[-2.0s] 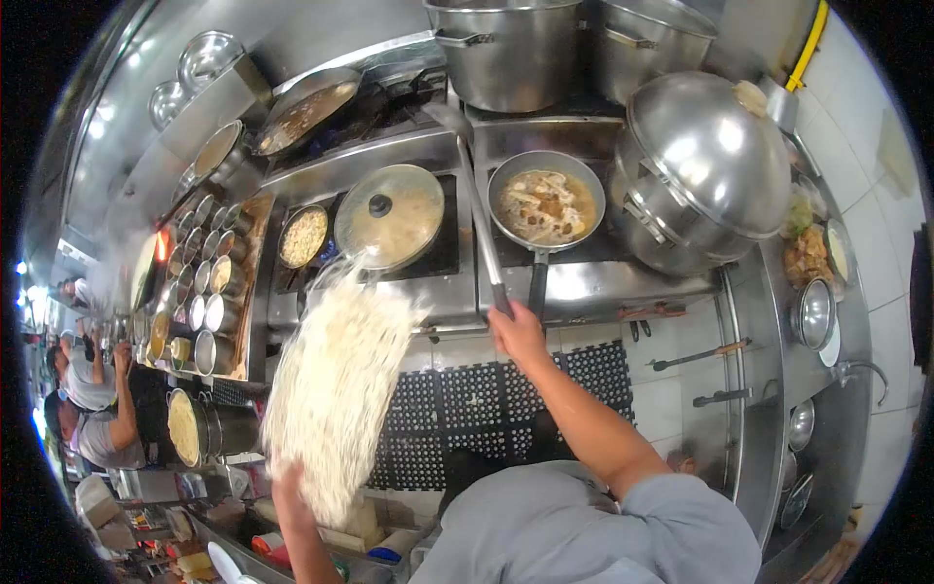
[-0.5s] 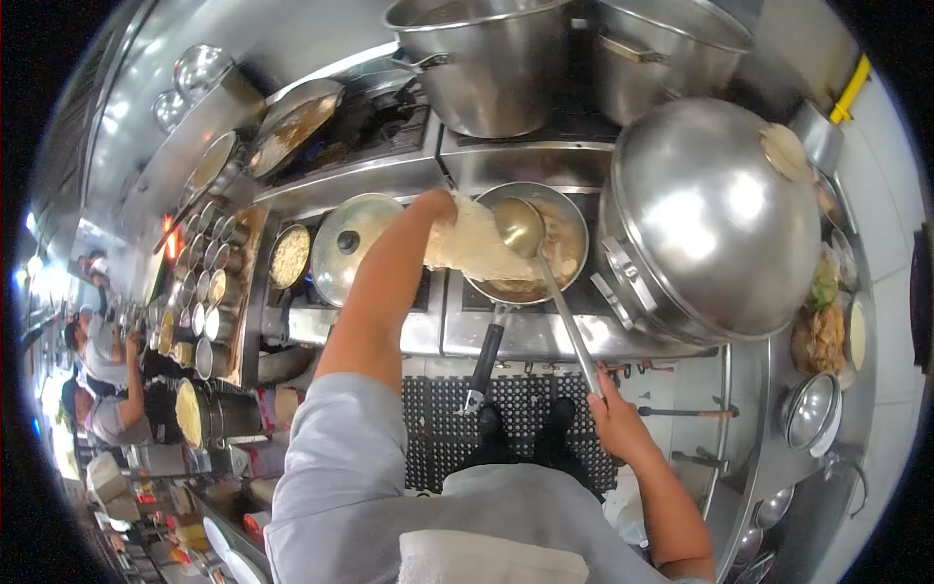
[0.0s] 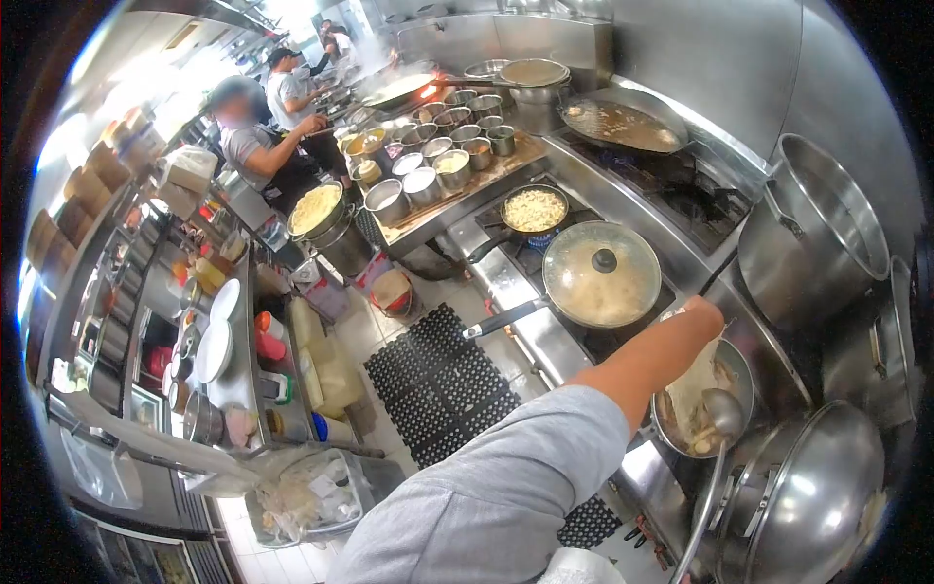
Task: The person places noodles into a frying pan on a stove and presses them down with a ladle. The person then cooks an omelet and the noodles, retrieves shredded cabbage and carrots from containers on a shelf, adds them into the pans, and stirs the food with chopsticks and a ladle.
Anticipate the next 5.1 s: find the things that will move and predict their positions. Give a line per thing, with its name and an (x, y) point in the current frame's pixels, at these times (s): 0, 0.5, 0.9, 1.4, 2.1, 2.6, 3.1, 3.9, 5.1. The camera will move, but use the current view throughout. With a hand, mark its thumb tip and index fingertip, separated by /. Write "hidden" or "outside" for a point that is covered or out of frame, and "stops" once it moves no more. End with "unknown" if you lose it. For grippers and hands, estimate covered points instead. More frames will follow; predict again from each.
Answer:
bundle of pale noodles: (691, 370) (705, 377) (682, 369) (692, 364) (685, 366) (700, 384) (702, 385) (703, 407) (691, 411)
long steel ladle: (708, 484) (695, 486) (731, 510) (744, 486) (735, 512) (722, 491) (730, 520) (702, 501) (727, 497)

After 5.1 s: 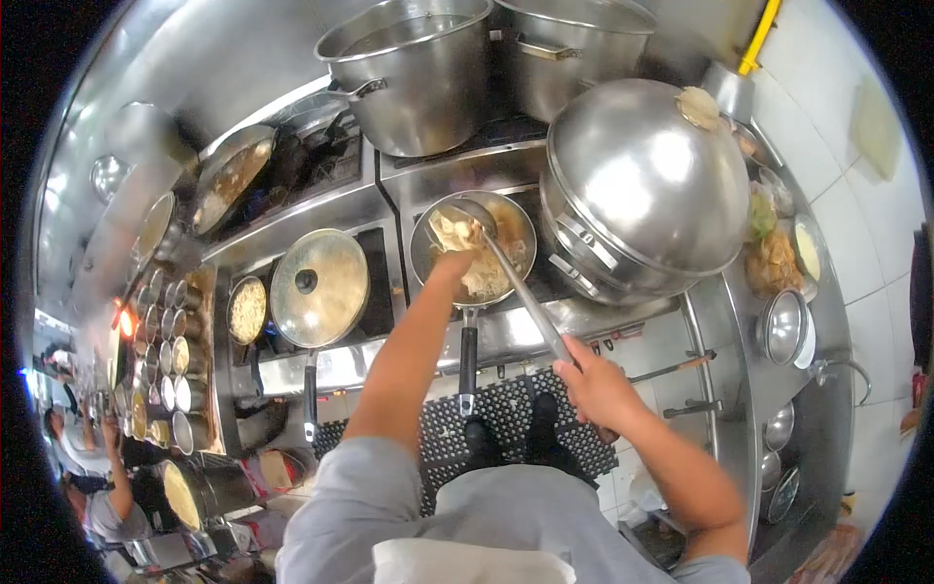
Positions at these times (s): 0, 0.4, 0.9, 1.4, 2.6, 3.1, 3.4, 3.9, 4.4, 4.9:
bundle of pale noodles: (479, 266) (463, 249) stops
long steel ladle: (522, 292) (517, 340) (486, 323) (515, 348) (481, 341) (438, 333) (378, 315) (377, 352) stops
yellowish plastic bin: hidden hidden (344, 559) (344, 559) (344, 559) (344, 559) (344, 559) (344, 559) (332, 563) (325, 581)
left hand: (471, 251)/(471, 256) (418, 407)/(419, 398) (423, 452)/(420, 441) (412, 494)/(407, 488) (331, 516)/(335, 517) (355, 535)/(363, 530) (365, 563)/(362, 557) (381, 577)/(383, 578) (352, 576)/outside (355, 573)/(357, 583)
right hand: (561, 365)/(566, 344) (569, 411)/(574, 382) (547, 384)/(553, 359) (577, 400)/(579, 376) (511, 383)/(522, 365) (456, 391)/(474, 362) (401, 357)/(405, 339) (375, 429)/(373, 415) (339, 544)/(344, 534) (349, 567)/(358, 562)

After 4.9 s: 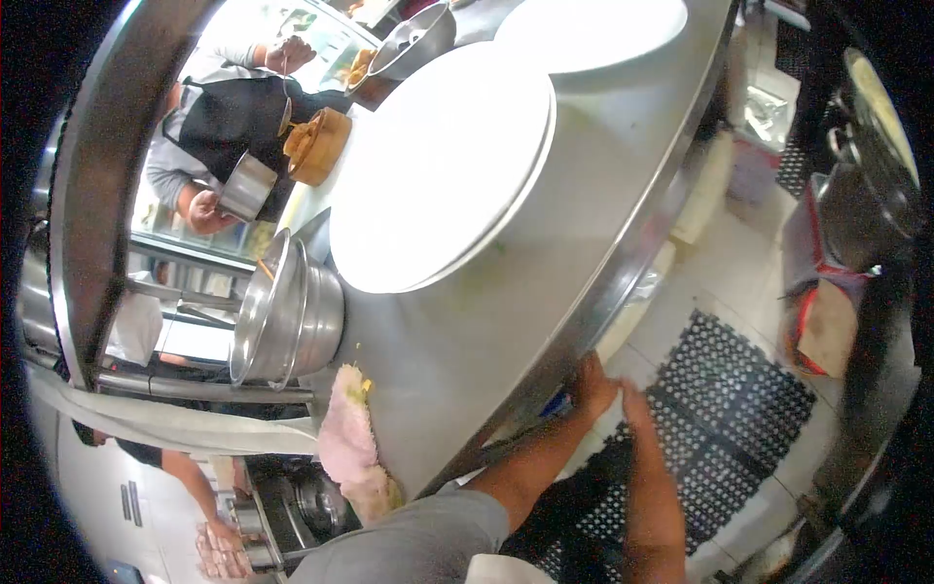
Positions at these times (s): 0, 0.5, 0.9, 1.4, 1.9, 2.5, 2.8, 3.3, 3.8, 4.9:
yellowish plastic bin: (630, 314) (665, 380) (665, 380) (665, 380) (665, 380) (665, 380) (665, 380) (665, 380) hidden hidden
left hand: (609, 375)/(590, 348) (609, 544)/(608, 531) (615, 456)/(627, 438) outside/(613, 582) outside unknown
right hand: (625, 379)/(624, 381) outside unknown

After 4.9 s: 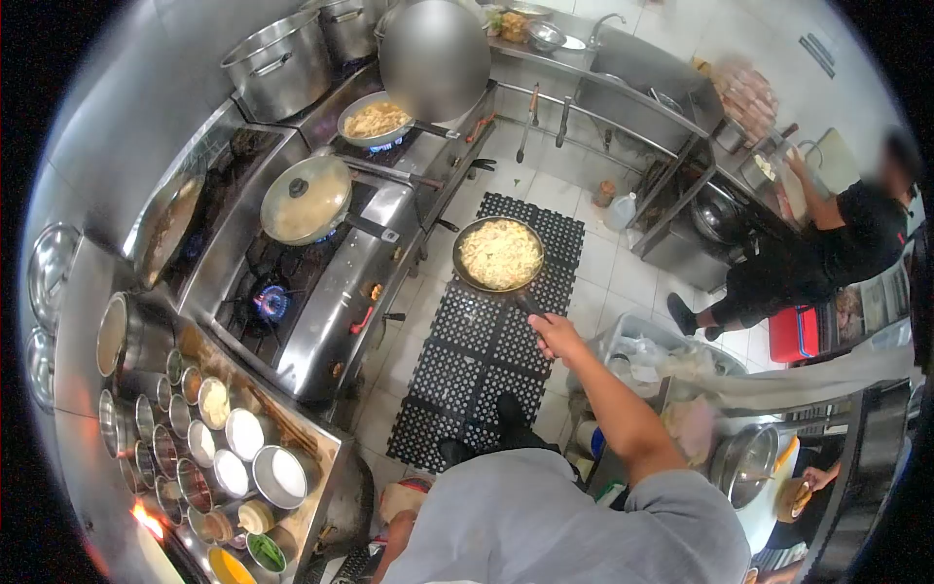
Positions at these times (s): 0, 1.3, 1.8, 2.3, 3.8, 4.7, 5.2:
small black frying pan: (499, 255) (561, 96) (547, 220) (423, 303) (248, 294) stops
yellow omelet: (501, 254) (558, 86) (544, 219) (419, 304) (246, 295) stops
long wooden chopstick: (276, 419) (276, 419) (276, 419) (276, 419) (276, 419) (246, 327) (229, 315)
long wooden chopstick: (280, 414) (280, 414) (280, 414) (280, 414) (280, 414) (272, 286) (248, 278)
left hand: (417, 518)/(416, 516) (429, 430)/(427, 432) (435, 479)/(433, 482) (451, 495)/(447, 492) (292, 419)/(274, 418) (257, 349)/(251, 347) (237, 337)/(226, 331)
right hand: (533, 315)/(535, 327) (606, 132)/(609, 150) (577, 267)/(582, 278) (501, 316)/(512, 321) (365, 348)/(374, 354) (281, 281)/(279, 283) (252, 257)/(245, 260)

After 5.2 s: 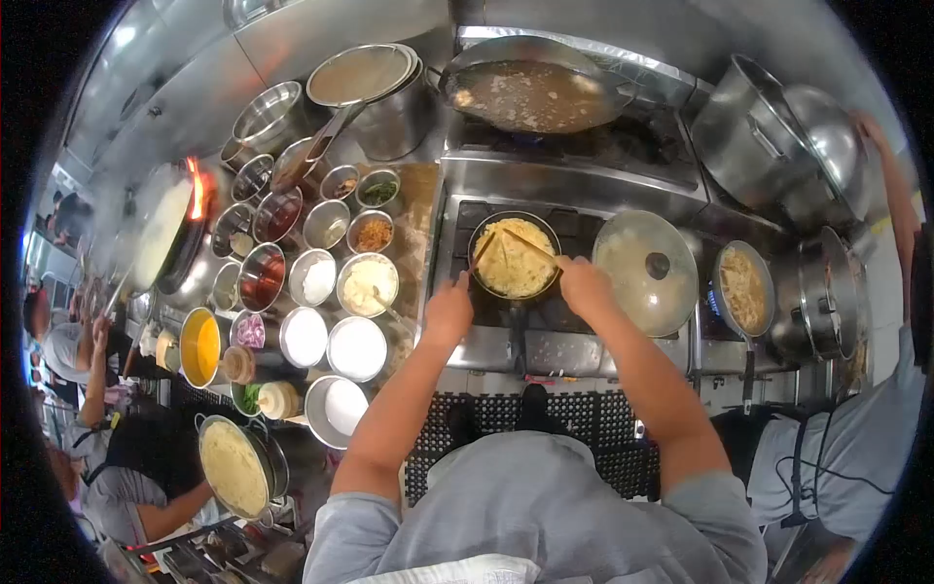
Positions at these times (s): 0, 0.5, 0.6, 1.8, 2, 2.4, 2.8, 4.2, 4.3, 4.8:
long wooden chopstick: (480, 254) (505, 250) (499, 253) (496, 287) (485, 285) (477, 274) (501, 251) (477, 269) (481, 265) (478, 308)
long wooden chopstick: (534, 250) (570, 245) (558, 252) (544, 275) (561, 274) (539, 264) (546, 256) (545, 264) (558, 262) (459, 385)
left hand: (462, 293)/(461, 270) (489, 275)/(488, 264) (492, 269)/(489, 263) (474, 307)/(474, 298) (470, 300)/(468, 295) (460, 293)/(458, 289) (477, 271)/(475, 265) (466, 289)/(465, 280) (461, 287)/(464, 276) (486, 362)/(487, 341)
right hand: (567, 274)/(558, 258) (594, 251)/(586, 246) (593, 259)/(587, 257) (591, 281)/(581, 279) (596, 278)/(586, 277) (578, 275)/(573, 274) (588, 262)/(576, 260) (590, 272)/(582, 272) (598, 275)/(588, 272) (613, 318)/(619, 315)

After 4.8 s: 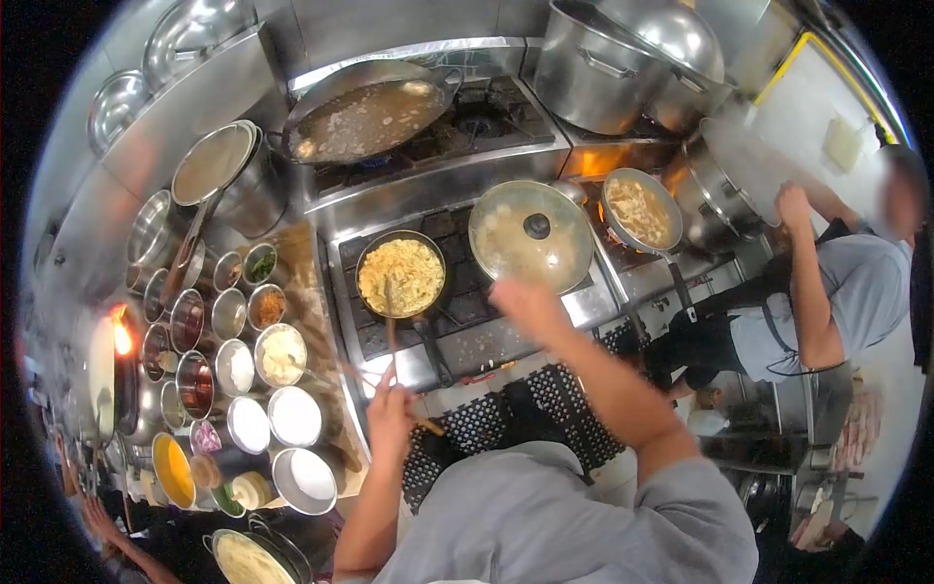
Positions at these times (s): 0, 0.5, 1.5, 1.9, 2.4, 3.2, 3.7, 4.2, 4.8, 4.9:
glass lid with black knob: (531, 237) (538, 234) (650, 202) (648, 203) stops
long wooden chopstick: (391, 336) (387, 421) (467, 395) (470, 395) (472, 272) (346, 301) (363, 304) (379, 276) (397, 290) (395, 285)
long wooden chopstick: (409, 413) (393, 480) (467, 439) (472, 443) (445, 293) (402, 288) (420, 290) (440, 228) (451, 253) (448, 245)
left hand: (397, 384)/(393, 364) (429, 464)/(412, 446) (492, 430)/(476, 419) (499, 434)/(485, 424) (478, 308)/(468, 306) (345, 318)/(341, 315) (355, 329)/(352, 318) (375, 301)/(373, 300) (391, 316)/(388, 316) (386, 314)/(383, 315)
right hand: (501, 295)/(506, 289) (537, 227)/(546, 217) (655, 191)/(663, 188) (651, 189)/(662, 188) (519, 344)/(502, 330) (437, 278)/(423, 277) (455, 278)/(443, 281) (464, 222)/(457, 224) (482, 240)/(473, 243) (482, 232)/(473, 235)

